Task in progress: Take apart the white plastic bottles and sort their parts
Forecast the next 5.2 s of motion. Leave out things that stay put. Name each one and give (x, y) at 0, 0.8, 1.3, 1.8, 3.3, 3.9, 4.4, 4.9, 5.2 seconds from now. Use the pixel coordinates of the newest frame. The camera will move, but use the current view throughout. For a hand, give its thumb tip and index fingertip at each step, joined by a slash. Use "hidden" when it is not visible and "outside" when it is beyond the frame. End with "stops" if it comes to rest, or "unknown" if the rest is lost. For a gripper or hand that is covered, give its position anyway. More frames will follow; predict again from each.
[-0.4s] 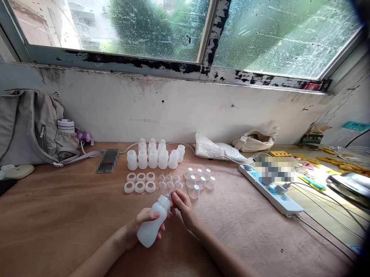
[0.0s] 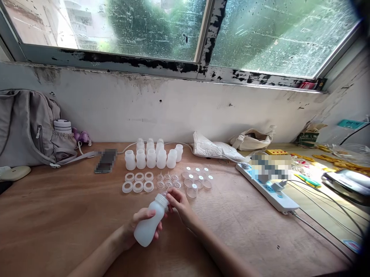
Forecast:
white plastic bottle: (150, 222) (151, 224) (151, 221) (150, 202) (172, 137) (171, 144) (170, 149) stops
left hand: (156, 210)/(165, 216) (158, 214)/(166, 220) (158, 212)/(166, 215) (150, 198)/(158, 198) (157, 210)/(160, 196) stops
right hand: (168, 194)/(167, 197) (171, 192)/(167, 192) (174, 190)/(170, 188) (167, 193)/(166, 194) (179, 136)/(176, 138) unknown

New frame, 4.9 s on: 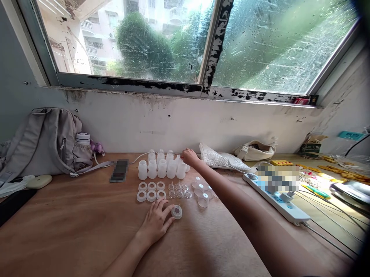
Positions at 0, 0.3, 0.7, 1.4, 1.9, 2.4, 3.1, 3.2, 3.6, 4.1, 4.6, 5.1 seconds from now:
white screw ring: (177, 212) (177, 212) (177, 212) (177, 212) (177, 212) (173, 214) (172, 216) (172, 216) (172, 217) stops
clear silicone nipple: (177, 210) (177, 210) (177, 210) (177, 210) (177, 210) (175, 211) (174, 215) (174, 215) (174, 216) (174, 217) stops
left hand: (172, 218)/(176, 207) (172, 218)/(176, 207) (172, 218)/(176, 207) (172, 218)/(176, 207) (172, 219)/(175, 207) (173, 222)/(176, 207) (175, 223)/(175, 211) (175, 223)/(175, 211) (175, 223)/(175, 212) (175, 224)/(175, 212) (176, 225)/(175, 214) (176, 228)/(175, 214)
right hand: (185, 157)/(182, 160) (185, 157)/(183, 160) (184, 157)/(180, 158) (183, 173)/(182, 161) (182, 181)/(182, 177) (175, 213)/(176, 213) (177, 215)/(175, 216) (177, 215)/(175, 216) (177, 215)/(175, 217) (177, 216)/(174, 216) (178, 218)/(173, 216) (179, 220)/(171, 215)

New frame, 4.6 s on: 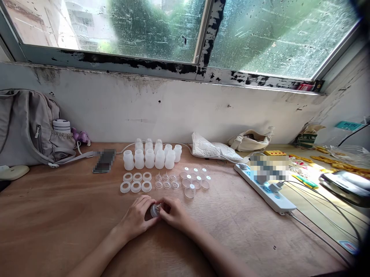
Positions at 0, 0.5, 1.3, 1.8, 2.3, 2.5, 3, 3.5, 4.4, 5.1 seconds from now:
white screw ring: (154, 210) (154, 211) (136, 200) (123, 199) stops
clear silicone nipple: (157, 209) (158, 209) (162, 194) stops
white plastic bottle: (158, 148) (158, 148) (158, 148) (158, 148) (158, 148) (158, 148) (158, 148) (158, 148) (160, 137) (149, 204)
clear plastic cap: (159, 141) (159, 141) (159, 141) (159, 141) (159, 141) (159, 141) (159, 141) (159, 141) (169, 128) (168, 197)
white screw ring: hidden hidden hidden hidden hidden hidden hidden hidden (166, 131) (164, 199)
left hand: (157, 217)/(158, 205) (157, 219)/(158, 206) (139, 204)/(137, 197) (125, 204)/(121, 198) unknown
right hand: (161, 209)/(156, 207) (161, 211)/(153, 206) (163, 196)/(160, 192) (164, 196)/(160, 191) (163, 196)/(161, 192) (162, 195)/(160, 192) (162, 195)/(161, 192) (165, 164)/(163, 162) (169, 130)/(171, 126) (168, 187)/(168, 195)

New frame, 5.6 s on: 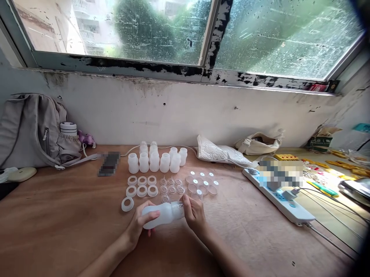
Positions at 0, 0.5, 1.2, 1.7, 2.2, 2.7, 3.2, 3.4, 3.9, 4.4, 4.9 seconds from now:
white plastic bottle: (158, 215) (152, 209) (153, 208) (156, 211) (158, 213) (162, 226) (162, 227) (161, 235) (145, 208) (153, 217) (153, 217)
clear plastic cap: (180, 209) (210, 178) (208, 198) (206, 200) stops
white screw ring: (175, 211) (166, 197) (166, 196) (167, 195) (171, 203) (178, 217) (179, 217) (179, 218) (160, 191) (168, 201) (168, 201)
clear silicone nipple: hidden (171, 193) (171, 191) (172, 190) (175, 199) (183, 212) (185, 213) (185, 213) (164, 185) (173, 197) (174, 197)
left hand: (158, 211)/(157, 214) (147, 199)/(155, 206) (148, 199)/(156, 205) (154, 207)/(160, 206) (163, 224)/(160, 207) (166, 239)/(167, 224) (167, 239)/(167, 231) (161, 222)/(171, 243) (144, 201)/(155, 211) (155, 212)/(156, 223) (154, 209)/(160, 221)
right hand: (185, 196)/(183, 210) (218, 177)/(215, 176) (208, 195)/(209, 190) (206, 183)/(208, 183) (169, 201)/(172, 206) (173, 206)/(183, 218) (174, 206)/(180, 219) (175, 209)/(176, 216) (174, 196)/(173, 195) (178, 194)/(178, 199) (179, 193)/(177, 196)

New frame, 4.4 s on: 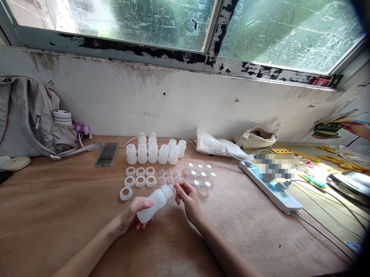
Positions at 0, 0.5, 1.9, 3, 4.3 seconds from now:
white plastic bottle: (152, 205) (152, 205) (150, 182) (162, 146) (162, 143)
white screw ring: (166, 191) (167, 190) (163, 205) (163, 205) (157, 207)
clear silicone nipple: (172, 187) (173, 187) (163, 203) (163, 203) (162, 206)
left hand: (153, 201)/(155, 211) (153, 198)/(158, 210) (149, 192)/(147, 178) (153, 202)/(156, 193) (155, 213)/(161, 200)
right hand: (176, 184)/(177, 189) (177, 183)/(176, 186) (165, 169)/(164, 172) (168, 141)/(165, 144) (162, 210)/(161, 204)

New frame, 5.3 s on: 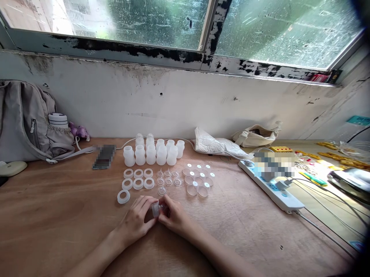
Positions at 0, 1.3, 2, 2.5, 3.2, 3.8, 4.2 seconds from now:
white screw ring: (155, 209) (139, 198) (136, 196) stops
clear silicone nipple: (160, 208) (171, 190) stops
white plastic bottle with cap: (150, 141) (150, 141) (150, 141) (150, 141) (151, 142) (160, 151) (155, 201)
left hand: (154, 216)/(160, 202) (141, 202)/(138, 186) (138, 196)/(138, 180) (137, 184)/(138, 175) (154, 134)/(150, 136) (159, 139)/(155, 134) (158, 191)/(157, 182)
right hand: (162, 213)/(160, 209) (172, 191)/(169, 186) (173, 192)/(170, 186) (172, 192)/(170, 187) (175, 190)/(173, 185) (180, 185)/(175, 183) (177, 189)/(171, 187)

